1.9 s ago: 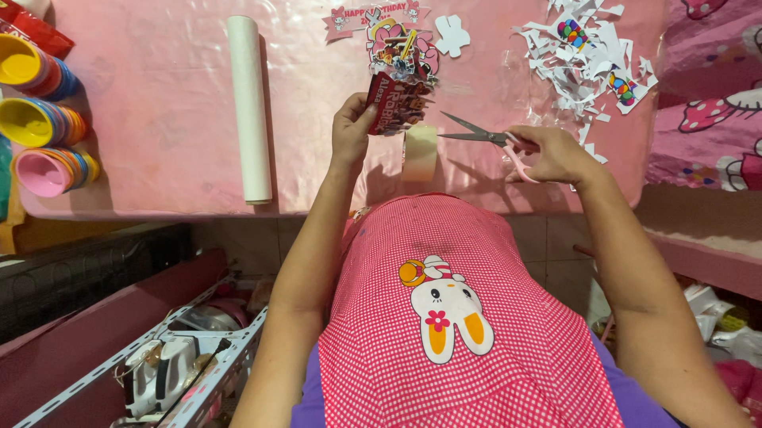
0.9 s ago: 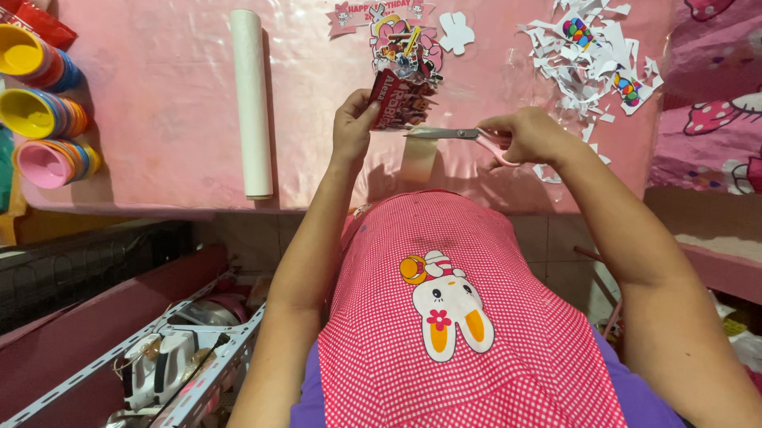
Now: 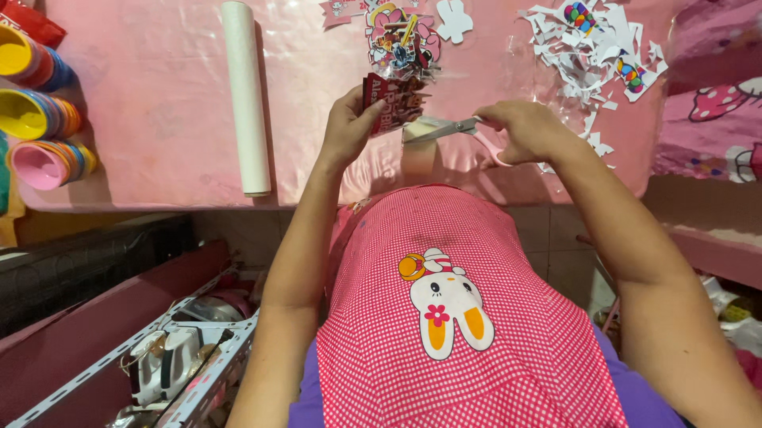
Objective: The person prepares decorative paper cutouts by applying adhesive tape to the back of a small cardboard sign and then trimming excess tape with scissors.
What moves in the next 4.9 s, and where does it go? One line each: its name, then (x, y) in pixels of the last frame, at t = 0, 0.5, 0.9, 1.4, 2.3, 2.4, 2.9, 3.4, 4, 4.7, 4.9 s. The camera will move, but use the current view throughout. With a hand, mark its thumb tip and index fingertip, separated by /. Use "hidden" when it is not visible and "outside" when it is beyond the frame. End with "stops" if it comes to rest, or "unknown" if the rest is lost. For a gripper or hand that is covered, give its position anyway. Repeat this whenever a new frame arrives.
red Roblox paper sign: (392, 102) (382, 105) (378, 109) (366, 114) (345, 115) (347, 116) (354, 117) (364, 124) (394, 111) (397, 96) (394, 93)
pink-handled scissors: (466, 125) (453, 123) (455, 124) (503, 115) (509, 97) (509, 97) (509, 97) (509, 97) (509, 97) (513, 95) (515, 92)
roll of clear tape: (418, 151) (418, 151) (418, 151) (418, 151) (387, 147) (389, 148) (407, 150) (436, 153) (449, 156) (435, 147) (435, 147)
left hand: (389, 103)/(389, 99) (373, 102)/(380, 92) (367, 105)/(372, 95) (359, 108)/(359, 98) (332, 93)/(330, 95) (332, 92)/(329, 95) (340, 93)/(336, 95) (350, 97)/(347, 101) (393, 89)/(389, 92) (402, 78)/(397, 83) (397, 76)/(391, 80)
right hand: (486, 173)/(477, 117) (479, 157)/(468, 119) (484, 156)/(470, 117) (501, 164)/(511, 115) (397, 147)/(405, 153) (398, 147)/(403, 152) (408, 148)/(411, 154) (420, 156)/(421, 156) (425, 156)/(431, 160) (485, 131)/(510, 108) (499, 127)/(523, 101)

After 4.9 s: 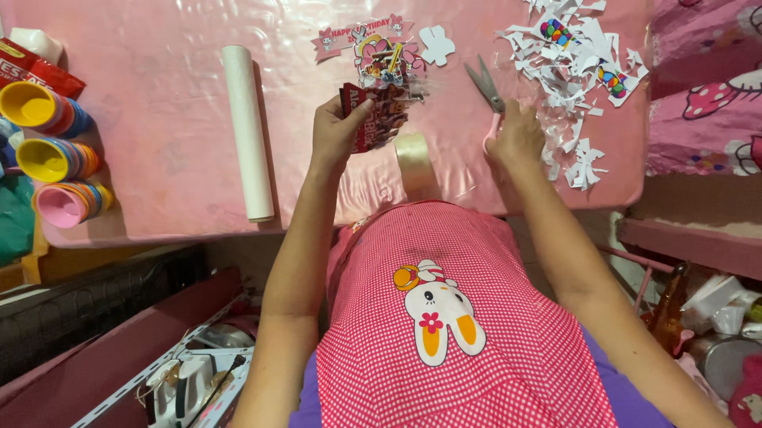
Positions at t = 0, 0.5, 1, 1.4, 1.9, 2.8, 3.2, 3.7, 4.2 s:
red Roblox paper sign: (376, 117) (376, 117) (380, 122) (374, 123) (325, 122) (367, 154) (372, 153) stops
pink-handled scissors: (498, 106) (507, 116) (462, 139) (435, 142) (433, 152) (496, 125) (447, 148) stops
roll of clear tape: (414, 162) (414, 162) (414, 162) (414, 162) (414, 162) (414, 162) (414, 162) (412, 146) (490, 114)
left hand: (378, 102)/(373, 106) (379, 104)/(376, 105) (384, 112)/(379, 111) (374, 112)/(369, 113) (300, 108)/(312, 95) (345, 141)/(355, 136) (347, 145)/(356, 140) (346, 150)/(356, 144) (346, 151)/(354, 148)
right hand: (487, 140)/(507, 114) (525, 146)/(519, 111) (489, 179)/(476, 125) (468, 171)/(456, 130) (457, 182)/(451, 136) (497, 156)/(510, 141) (414, 194)/(424, 181) (429, 140)/(420, 146) (467, 137)/(484, 143)

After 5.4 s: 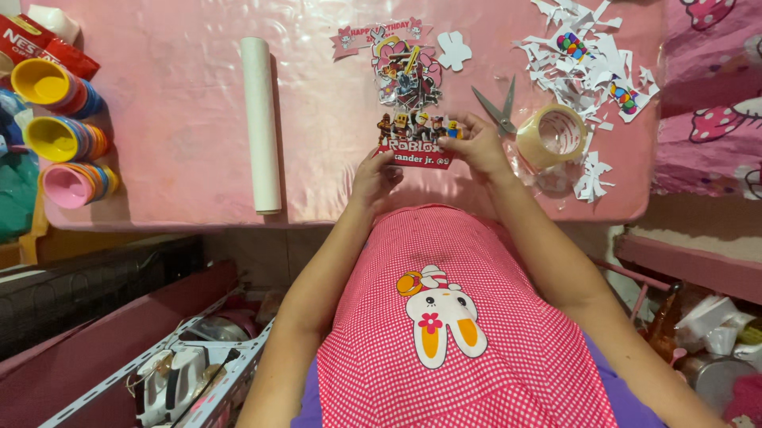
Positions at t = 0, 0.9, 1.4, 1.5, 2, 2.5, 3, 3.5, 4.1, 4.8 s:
red Roblox paper sign: (419, 141) (419, 171) (414, 169) (414, 165) (404, 160) (403, 161) (406, 153) stops
left hand: (393, 152)/(388, 155) (388, 141)/(387, 138) (378, 141)/(376, 127) (380, 139)/(376, 128) (368, 132)/(364, 122) (371, 164)/(367, 165) (371, 188)/(372, 190) (374, 190)/(379, 177) (381, 188)/(378, 185) (384, 179)/(376, 184)
right hand: (438, 142)/(448, 115) (442, 130)/(441, 130) (432, 138)/(433, 131) (432, 138)/(432, 128) (426, 145)/(425, 137) (431, 151)/(433, 155) (432, 169)/(433, 168) (421, 181)/(422, 174) (422, 180)/(426, 181) (420, 175)/(430, 178)

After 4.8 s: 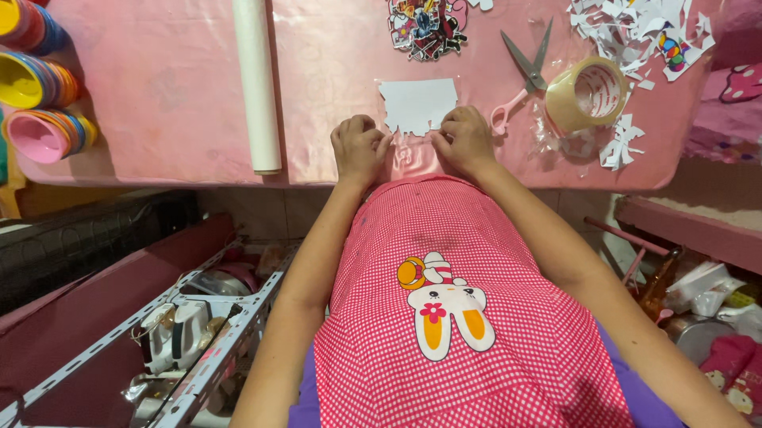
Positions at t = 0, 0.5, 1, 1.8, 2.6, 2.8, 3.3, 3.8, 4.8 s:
left hand: (390, 136)/(381, 142) (389, 135)/(375, 139) (383, 129)/(378, 120) (413, 163)/(403, 121) (409, 131)/(386, 86) (404, 124)/(382, 80) (405, 119)/(391, 79) (397, 154)/(383, 108) (396, 128)/(398, 123)
right hand: (431, 133)/(442, 136) (430, 132)/(445, 137) (433, 138)/(447, 130) (428, 155)/(435, 114) (430, 136)/(444, 86) (429, 122)/(447, 78) (409, 120)/(417, 75) (435, 138)/(461, 88) (442, 120)/(443, 116)

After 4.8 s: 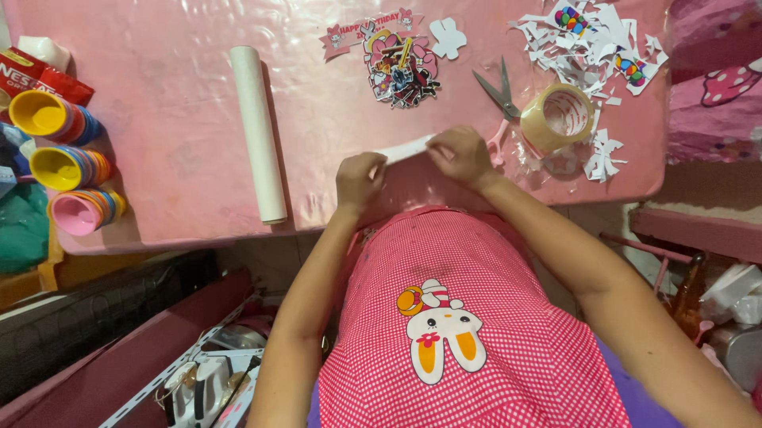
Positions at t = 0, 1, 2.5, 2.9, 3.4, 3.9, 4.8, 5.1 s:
red Roblox paper sign: (405, 150) (400, 150) (421, 123) (418, 119) (425, 118) (435, 121) (430, 129) (430, 129)
pink-handled scissors: (511, 112) (511, 112) (510, 116) (511, 114) (514, 120) (522, 123) (520, 88) (541, 75)
crumpled clear tape scraps: (544, 162) (544, 162) (544, 162) (544, 162) (544, 162) (543, 169) (498, 162) (515, 159)
left hand: (387, 163)/(388, 159) (402, 167)/(384, 135) (412, 135)/(404, 137) (415, 130)/(407, 130) (421, 131)/(415, 131) (429, 136)/(423, 135) (495, 150)/(489, 157) (508, 153)/(505, 161)
right hand: (426, 151)/(427, 148) (401, 176)/(408, 133) (492, 157)/(520, 112) (501, 158)/(523, 114) (508, 158)/(530, 119) (537, 136)/(525, 140) (502, 115)/(515, 95) (520, 107)/(543, 76)

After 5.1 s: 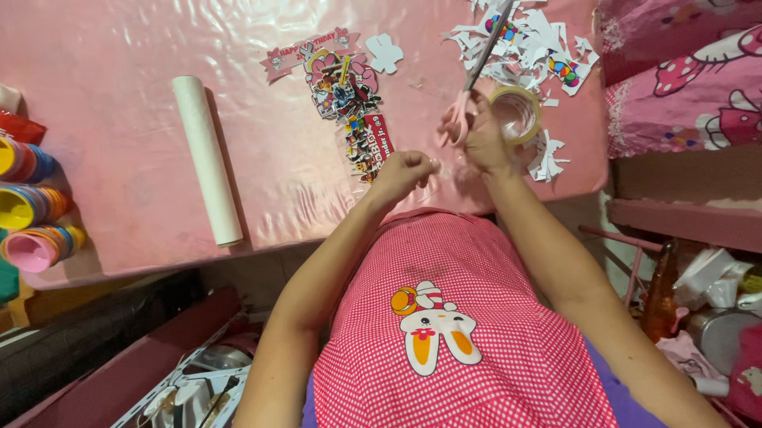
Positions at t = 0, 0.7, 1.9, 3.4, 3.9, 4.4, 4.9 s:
red Roblox paper sign: (368, 145) (377, 142) (345, 135) (334, 117) (334, 119) (345, 126) (345, 124)
pink-handled scissors: (468, 87) (505, 88) (400, 109) (397, 162) (403, 169) (399, 167) (397, 162)
crumpled clear tape scraps: (455, 168) (471, 152) stops
left hand: (436, 165)/(436, 173) (397, 157)/(364, 135) (319, 141)/(329, 145) (330, 143)/(330, 148) (328, 145)/(329, 152) (338, 150)/(337, 156) (340, 149)/(340, 156)
right hand: (445, 120)/(466, 88) (489, 125)/(503, 95) (391, 151)/(402, 118) (416, 189)/(402, 167) (418, 197)/(409, 172) (416, 195)/(403, 169) (412, 191)/(400, 165)

